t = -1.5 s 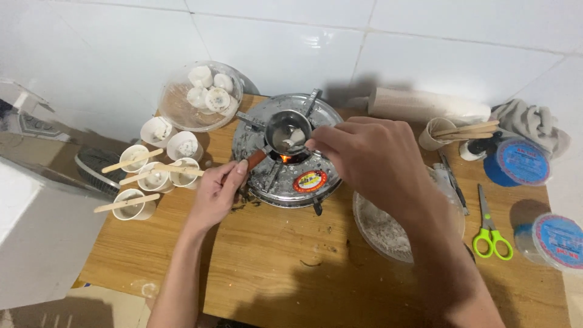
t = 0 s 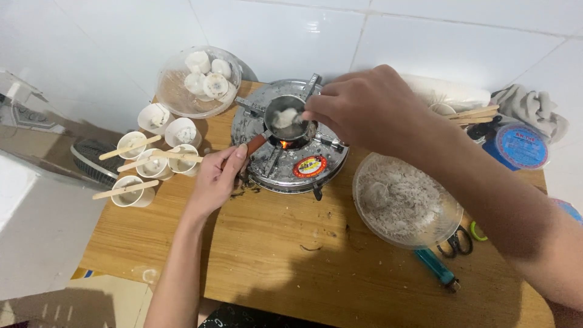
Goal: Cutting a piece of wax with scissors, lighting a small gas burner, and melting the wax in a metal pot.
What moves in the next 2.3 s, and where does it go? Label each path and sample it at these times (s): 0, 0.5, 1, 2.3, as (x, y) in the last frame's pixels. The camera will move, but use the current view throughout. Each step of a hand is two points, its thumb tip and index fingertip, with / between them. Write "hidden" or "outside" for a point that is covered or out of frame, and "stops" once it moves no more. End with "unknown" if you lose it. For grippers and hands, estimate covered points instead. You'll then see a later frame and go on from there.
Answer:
wooden stirring stick: (298, 118) (293, 129) (283, 119) (284, 124)
right hand: (307, 116)/(317, 114) (301, 124)/(317, 126) (291, 125)/(301, 121) (304, 115)/(298, 120)

